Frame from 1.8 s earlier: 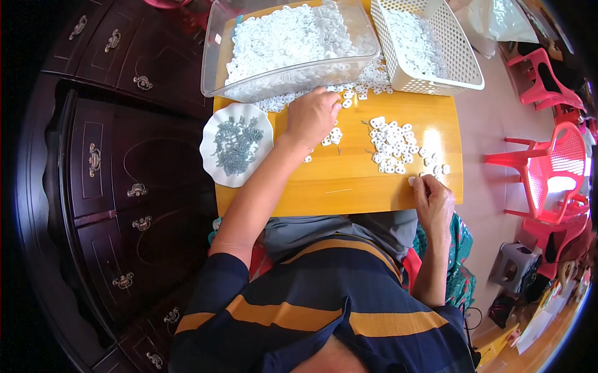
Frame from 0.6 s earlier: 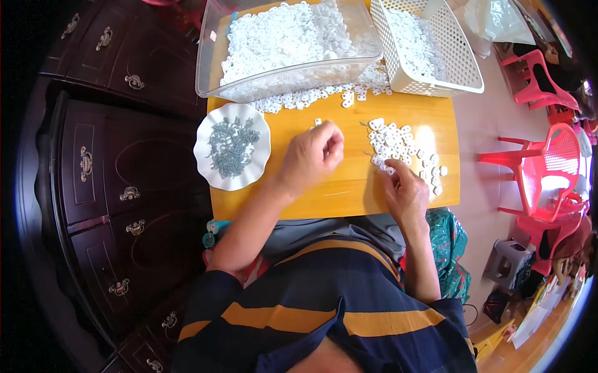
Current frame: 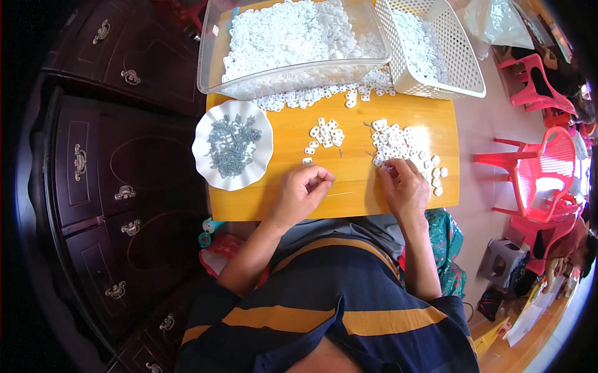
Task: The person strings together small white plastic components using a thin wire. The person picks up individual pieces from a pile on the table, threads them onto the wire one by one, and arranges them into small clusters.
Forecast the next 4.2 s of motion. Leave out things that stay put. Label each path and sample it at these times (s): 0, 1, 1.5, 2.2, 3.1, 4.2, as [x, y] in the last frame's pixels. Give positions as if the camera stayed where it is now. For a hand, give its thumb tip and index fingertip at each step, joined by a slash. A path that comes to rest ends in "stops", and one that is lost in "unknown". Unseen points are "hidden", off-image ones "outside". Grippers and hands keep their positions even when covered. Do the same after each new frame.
thin metal pin: hidden hidden [326, 185] [346, 190] hidden [343, 185]
left hand: [328, 184]/[329, 182] [328, 177]/[327, 174] [334, 188]/[332, 180] [342, 193]/[343, 181] [343, 184]/[348, 174] [337, 182]/[338, 168]
right hand: [385, 170]/[390, 166] [387, 169]/[389, 165] [390, 168]/[393, 171] [357, 190]/[355, 183] [351, 184]/[343, 179] [348, 185]/[346, 180]

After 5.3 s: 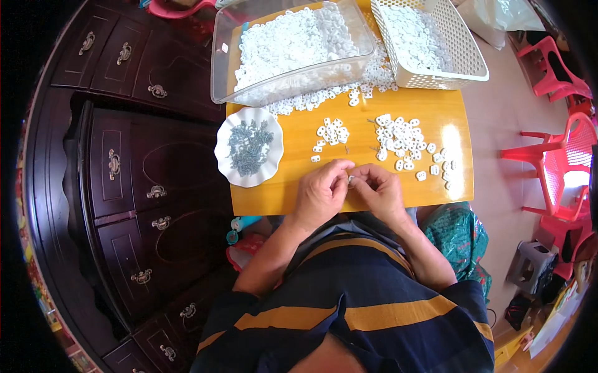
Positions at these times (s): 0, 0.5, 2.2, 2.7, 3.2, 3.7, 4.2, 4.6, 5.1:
left hand: [344, 177]/[350, 165] [317, 143]/[315, 127] [345, 179]/[346, 164] [336, 170]/[338, 161] [340, 175]/[341, 168] [341, 180]/[343, 167] stops
right hand: [354, 181]/[354, 177] [355, 176]/[355, 172] [361, 175]/[358, 170] [364, 174]/[362, 168] [365, 174]/[363, 169] [360, 177]/[358, 173] stops

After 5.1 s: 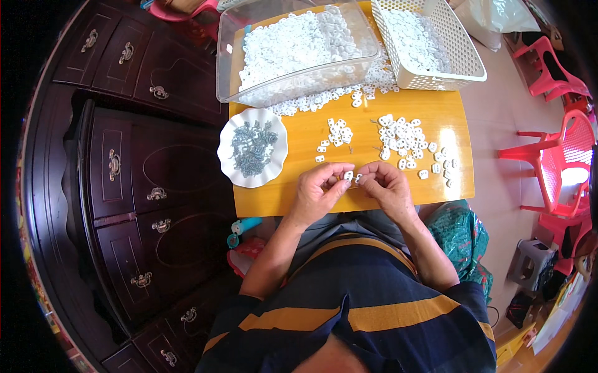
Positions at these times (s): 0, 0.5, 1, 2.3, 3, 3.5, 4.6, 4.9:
white plastic buckle base: [359, 177] [359, 178] [357, 178] [358, 178] [368, 180] [418, 175] [438, 166] [438, 166]
white plastic two-hole cover: [349, 175] [351, 177] [353, 178] [357, 178] [367, 179] [418, 174] [438, 166] [438, 166]
thin metal pin: [350, 150] [350, 150] [350, 150] [350, 150] [350, 150] [350, 150] [367, 168] [363, 177]
left hand: [348, 182]/[351, 168] [350, 184]/[354, 170] [352, 185]/[357, 172] [363, 183]/[364, 166] [363, 188]/[364, 169] [348, 162]/[346, 155] [363, 169]/[359, 168] [360, 178]/[357, 176]
right hand: [362, 179]/[360, 175] [362, 179]/[360, 177] [361, 180]/[359, 177] [367, 172]/[359, 179] [377, 174]/[371, 182] [422, 173]/[423, 177] [387, 169]/[382, 179] [367, 171]/[363, 184]

